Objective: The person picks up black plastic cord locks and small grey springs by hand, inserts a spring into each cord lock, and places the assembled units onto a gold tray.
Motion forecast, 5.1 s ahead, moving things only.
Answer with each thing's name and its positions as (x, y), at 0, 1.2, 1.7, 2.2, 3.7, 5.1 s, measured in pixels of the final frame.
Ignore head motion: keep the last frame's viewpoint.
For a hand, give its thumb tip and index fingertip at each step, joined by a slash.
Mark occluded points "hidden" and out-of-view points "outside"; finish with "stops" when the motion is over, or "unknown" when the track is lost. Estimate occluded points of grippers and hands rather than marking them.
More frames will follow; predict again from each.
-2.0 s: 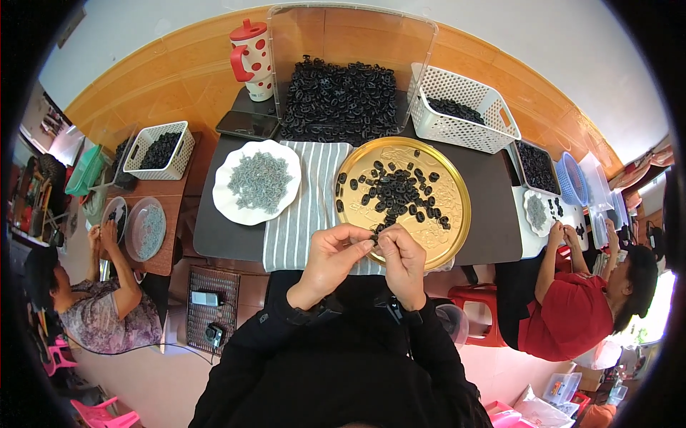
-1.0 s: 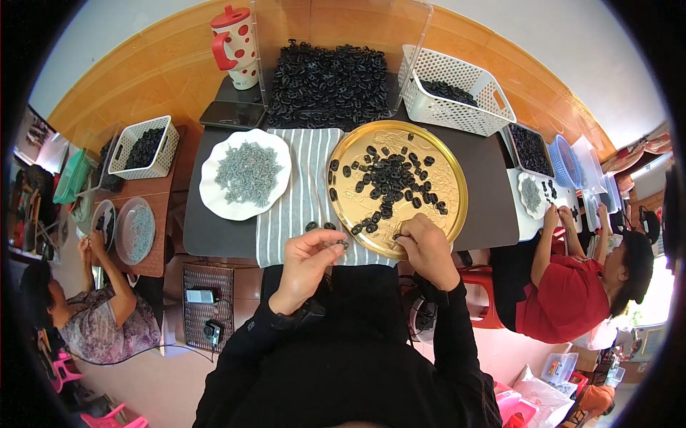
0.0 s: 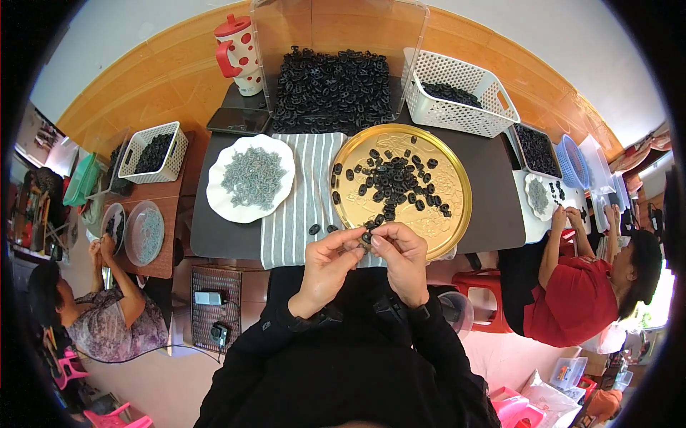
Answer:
black cord lock plunger: (363, 245) (364, 249) (365, 252) (365, 249) (375, 259) hidden
black oval cord lock shell: (367, 238) (367, 247) (368, 251) (367, 247) (378, 257) hidden
left hand: (361, 253)/(365, 229) (359, 257)/(363, 237) (361, 259)/(365, 241) (360, 255)/(362, 239) (365, 266)/(370, 249) (323, 233)/(320, 228)
right hand: (375, 239)/(374, 234) (366, 258)/(370, 239) (368, 260)/(372, 244) (369, 256)/(368, 241) (383, 264)/(380, 254) (385, 242)/(387, 239)

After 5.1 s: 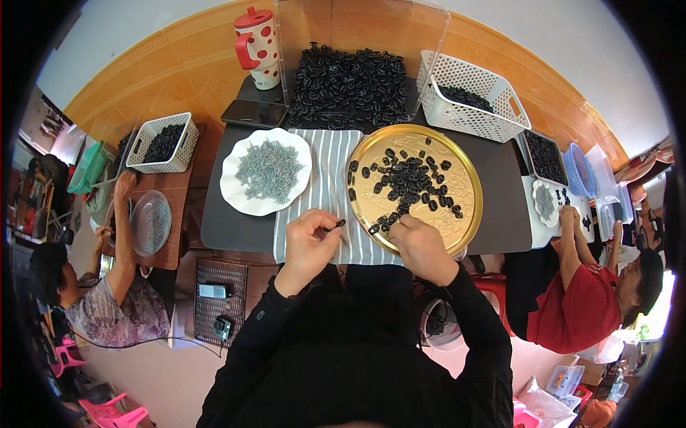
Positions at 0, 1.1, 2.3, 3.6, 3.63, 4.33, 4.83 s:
left hand: (336, 229)/(334, 224) (346, 228)/(350, 218) (328, 219)/(328, 209) (367, 201)/(379, 194) (368, 203)/(380, 196) (375, 207)/(375, 208) (380, 217)/(381, 219)
right hand: (397, 240)/(399, 237) (406, 237)/(408, 223) (424, 240)/(424, 237) (427, 239)/(427, 238) (427, 239)/(427, 238) (423, 239)/(424, 238) (415, 236)/(416, 233)

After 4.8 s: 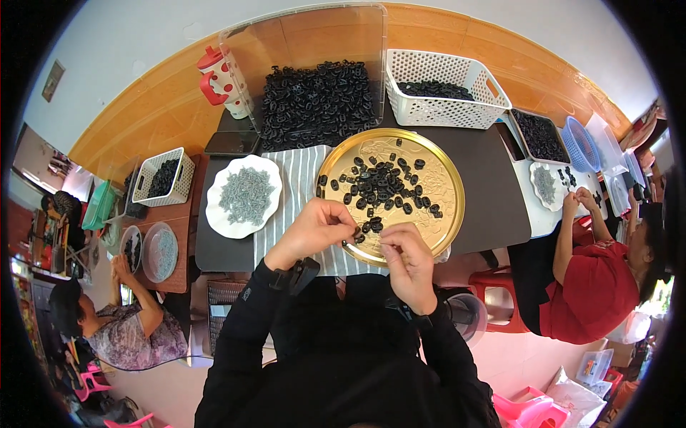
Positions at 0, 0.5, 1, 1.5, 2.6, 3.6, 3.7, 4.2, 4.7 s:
black cord lock plunger: (357, 229) (359, 241) (353, 248) (351, 253) (318, 255) (341, 255) (338, 255) (340, 252) (354, 253)
left hand: (351, 228)/(353, 230) (357, 243)/(357, 236) (347, 249)/(350, 241) (346, 253)/(348, 245) (313, 258)/(317, 244) (334, 258)/(340, 244) (334, 257)/(339, 243) (335, 255)/(340, 240) (349, 255)/(352, 234)
right hand: (386, 243)/(385, 240) (368, 236)/(367, 234) (362, 243)/(360, 243) (358, 250)/(358, 248) (371, 246)/(369, 238) (372, 244)/(364, 233) (377, 247)/(372, 239) (378, 230)/(373, 225) (370, 235)/(367, 227)

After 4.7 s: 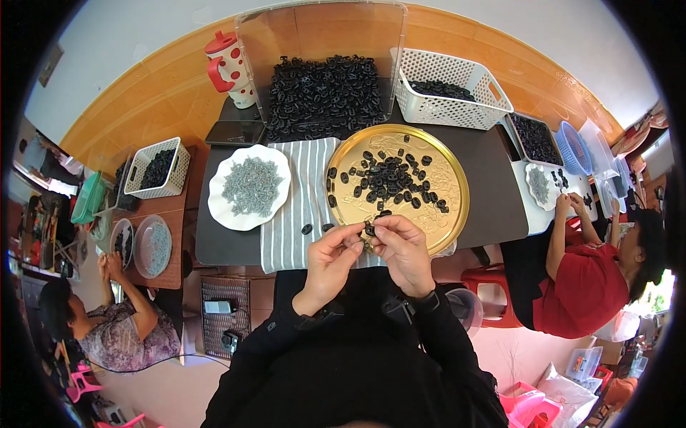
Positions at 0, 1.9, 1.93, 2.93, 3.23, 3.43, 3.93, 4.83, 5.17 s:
black oval cord lock shell: (370, 229) (358, 237) (358, 236) (362, 240) (360, 241) (362, 243) (363, 244) (369, 253) hidden
left hand: (361, 247)/(365, 227) (355, 247)/(359, 228) (355, 247)/(358, 229) (356, 248)/(361, 230) (355, 248)/(359, 231) (355, 248)/(360, 231) (358, 254)/(360, 234) (364, 260)/(367, 244) (350, 258)/(353, 242)
right hand: (382, 228)/(379, 220) (368, 239)/(367, 233) (368, 239)/(366, 233) (370, 243)/(367, 235) (366, 246)/(365, 237) (363, 253)/(365, 234) (363, 255)/(366, 237) (372, 258)/(374, 248) (409, 212)/(404, 201)

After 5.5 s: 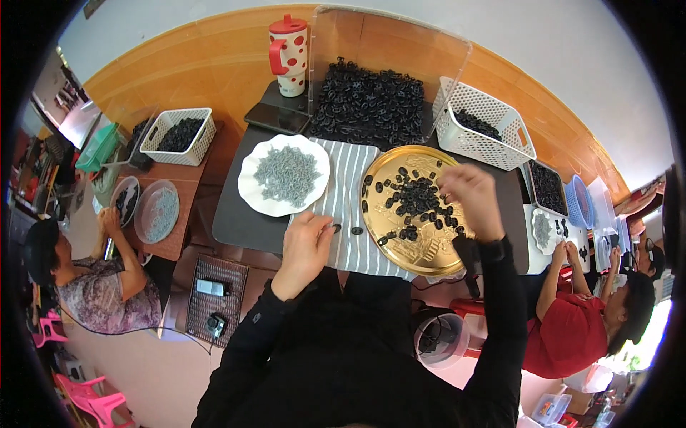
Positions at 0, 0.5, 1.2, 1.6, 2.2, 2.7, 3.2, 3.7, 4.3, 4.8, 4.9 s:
black cord lock plunger: hidden hidden hidden hidden (389, 242) (400, 255) (399, 256) stops
left hand: (331, 231)/(330, 221) (355, 237)/(356, 231) (386, 243)/(390, 237) (385, 232)/(390, 229) (386, 243)/(391, 233) (396, 256)/(402, 242) (394, 257)/(401, 242) (394, 255)/(399, 242) (393, 254)/(395, 241) stops
right hand: (448, 178)/(444, 173) (408, 246)/(410, 244) (416, 247)/(418, 243) (420, 243)/(421, 239) (411, 251)/(414, 243) (412, 245)/(414, 236) (405, 247)/(407, 243) (404, 247)/(407, 244) (402, 249)/(400, 244) (400, 251)/(403, 250) (400, 252)/(403, 252)

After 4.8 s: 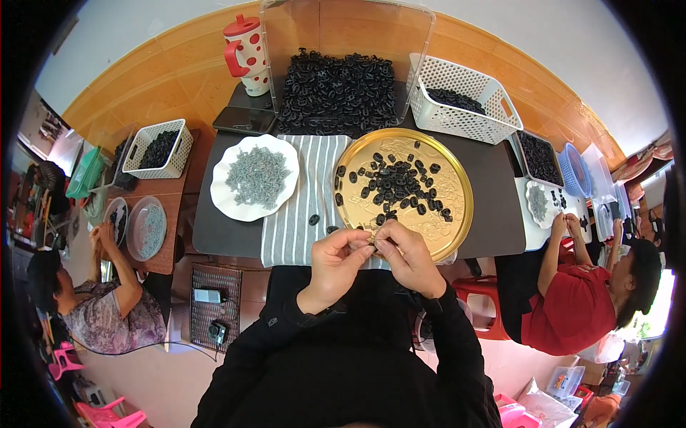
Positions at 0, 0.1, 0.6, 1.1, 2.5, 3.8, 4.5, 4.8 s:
black cord lock plunger: (374, 247) (374, 248) (373, 244) (374, 250) (373, 251) (338, 250) (359, 250) (364, 251)
left hand: (370, 249)/(370, 233) (369, 249)/(371, 236) (366, 246)/(370, 237) (368, 250)/(367, 227) (368, 251)/(374, 236) (331, 252)/(333, 237) (351, 249)/(356, 236) (357, 250)/(361, 237)
right hand: (380, 243)/(383, 242) (379, 244)/(383, 243) (386, 235)/(385, 234) (380, 242)/(379, 242) (401, 231)/(400, 229) (343, 310)/(337, 306) (441, 230)/(441, 219) (430, 231)/(427, 222)

